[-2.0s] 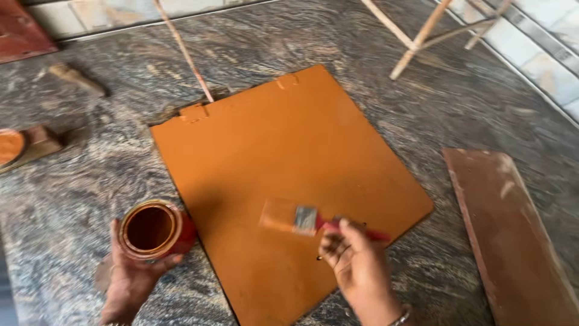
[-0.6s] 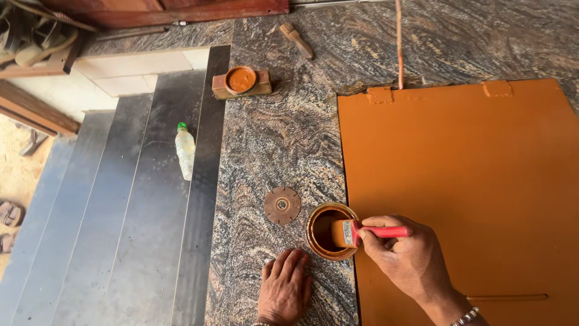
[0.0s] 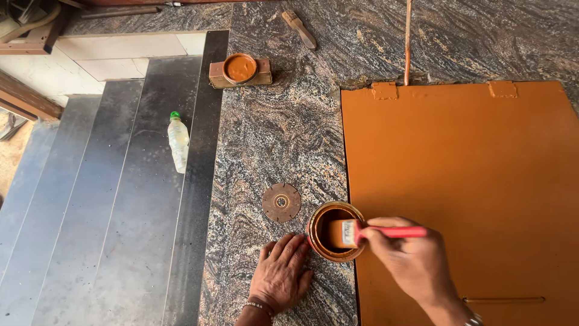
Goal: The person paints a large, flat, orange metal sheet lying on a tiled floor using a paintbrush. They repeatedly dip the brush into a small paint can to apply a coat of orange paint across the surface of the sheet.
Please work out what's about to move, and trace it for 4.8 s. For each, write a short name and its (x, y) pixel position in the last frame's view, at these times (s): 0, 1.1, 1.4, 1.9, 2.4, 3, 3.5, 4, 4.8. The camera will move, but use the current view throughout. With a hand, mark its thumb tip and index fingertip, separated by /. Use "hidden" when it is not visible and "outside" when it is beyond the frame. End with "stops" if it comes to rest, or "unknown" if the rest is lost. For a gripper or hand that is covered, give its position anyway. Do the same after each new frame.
red-handled paintbrush: (364, 233) (416, 243) (448, 233) (397, 263) (394, 190) (388, 199) (402, 232) (414, 252) (436, 224)
left hand: (311, 271)/(306, 239) (318, 264)/(307, 227) (316, 264)/(305, 227) (318, 265)/(307, 228) (318, 265)/(308, 226) (316, 266)/(307, 228) stops
right hand: (372, 233)/(371, 228) (445, 247)/(438, 241) (474, 242)/(467, 232) (408, 277)/(402, 265) (398, 196)/(394, 190) (394, 213)/(391, 204) (407, 246)/(401, 233) (417, 259)/(422, 258) (440, 230)/(441, 221)

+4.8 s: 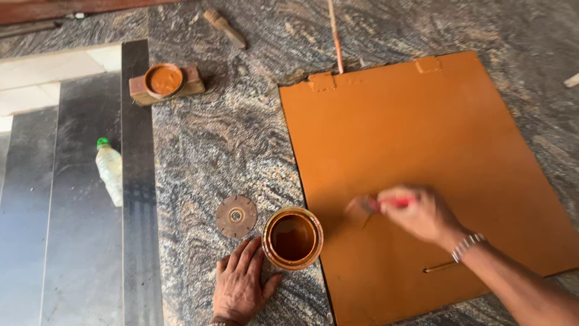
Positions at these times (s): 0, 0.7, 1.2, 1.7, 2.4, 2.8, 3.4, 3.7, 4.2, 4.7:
red-handled paintbrush: (380, 205) (419, 190) (359, 185) (411, 186) (364, 206) (407, 222) (357, 241) (323, 242) (319, 236) (361, 234)
left hand: (278, 276)/(263, 240) (284, 274)/(268, 243) (285, 276)/(269, 240) (286, 277)/(268, 238) (279, 274)/(266, 235) (273, 271)/(261, 236) (270, 265)/(261, 231) stops
right hand: (385, 210)/(384, 201) (417, 188)/(418, 184) (367, 187)/(365, 183) (413, 184)/(412, 182) (375, 210)/(373, 205) (408, 217)/(409, 210) (369, 238)/(368, 228) (324, 241)/(327, 235) (320, 236)/(321, 229) (375, 231)/(372, 222)

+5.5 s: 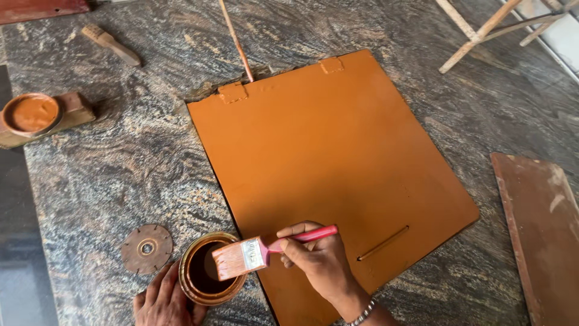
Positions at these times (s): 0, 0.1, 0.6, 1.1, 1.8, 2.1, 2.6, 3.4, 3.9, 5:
red-handled paintbrush: (272, 249) (282, 245) (418, 194) (298, 225) (320, 223) (295, 238) (357, 211) (333, 198) (293, 192) (380, 191)
left hand: (206, 294)/(187, 262) (206, 294)/(189, 263) (203, 295)/(189, 258) (207, 296)/(190, 257) (207, 295)/(190, 261) (208, 297)/(192, 258) (212, 296)/(195, 259) (213, 293)/(196, 256) (210, 290)/(194, 257) (217, 294)/(201, 256)
right hand: (289, 244)/(285, 239) (303, 238)/(297, 236) (427, 197)/(425, 191) (305, 229)/(306, 220) (315, 227)/(316, 219) (309, 235)/(311, 229) (359, 211)/(352, 203) (338, 198)/(341, 190) (290, 194)/(294, 188) (378, 188)/(378, 187)

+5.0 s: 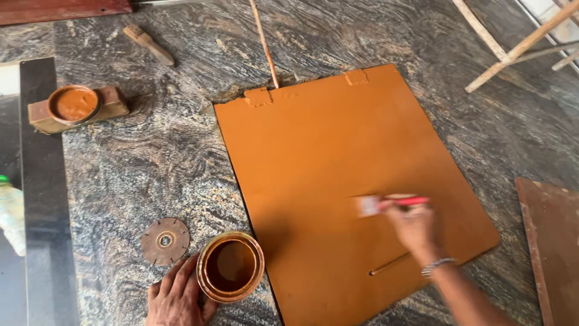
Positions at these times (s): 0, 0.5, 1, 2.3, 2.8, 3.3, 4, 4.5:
red-handled paintbrush: (385, 205) (325, 216) (344, 208) (383, 161) (394, 147) (336, 171) (357, 218) (351, 237)
left hand: (214, 292)/(202, 253) (216, 292)/(203, 253) (214, 291)/(202, 253) (210, 269)/(204, 245) (215, 262)/(209, 240) (218, 258)/(212, 237) (221, 294)/(205, 256) (220, 304)/(207, 275)
right hand: (384, 201)/(384, 200) (337, 217)/(338, 212) (347, 205)/(346, 203) (381, 159)/(377, 155) (391, 141)/(389, 145) (342, 171)/(344, 170) (367, 221)/(365, 217) (359, 236)/(356, 230)

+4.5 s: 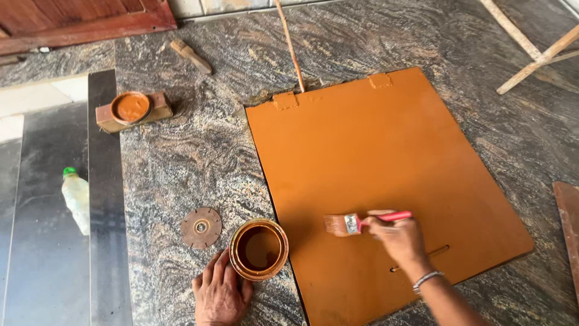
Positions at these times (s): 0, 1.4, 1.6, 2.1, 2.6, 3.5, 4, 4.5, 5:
red-handled paintbrush: (365, 222) (412, 212) (410, 203) (378, 210) (346, 240) (489, 188) (388, 221) (378, 225) (379, 229)
left hand: (244, 276)/(234, 251) (247, 273)/(236, 246) (246, 273)/(236, 246) (248, 272)/(237, 247) (249, 271)/(235, 247) (252, 255)/(241, 237) (250, 273)/(237, 247) stops
right hand: (372, 221)/(369, 216) (404, 217)/(405, 211) (407, 209)/(403, 198) (378, 209)/(378, 207) (360, 239)/(360, 234) (470, 191)/(472, 191) (392, 224)/(388, 219) (379, 234)/(380, 226) (387, 233)/(387, 224)

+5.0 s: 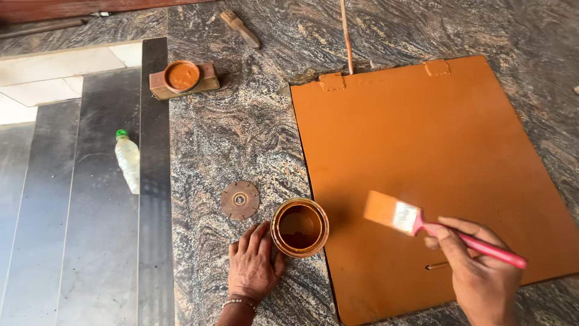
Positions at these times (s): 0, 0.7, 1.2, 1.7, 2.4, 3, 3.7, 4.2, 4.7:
red-handled paintbrush: (427, 225) (324, 219) (332, 217) (374, 223) (359, 229) (433, 250) (378, 246) (379, 246) (385, 245)
right hand: (437, 231)/(436, 221) (324, 218)/(325, 214) (338, 214)/(335, 212) (389, 217)/(384, 212) (383, 228)/(375, 225) (451, 251)/(443, 247) (391, 245)/(391, 236) (397, 244)/(396, 238) (392, 246)/(390, 239)

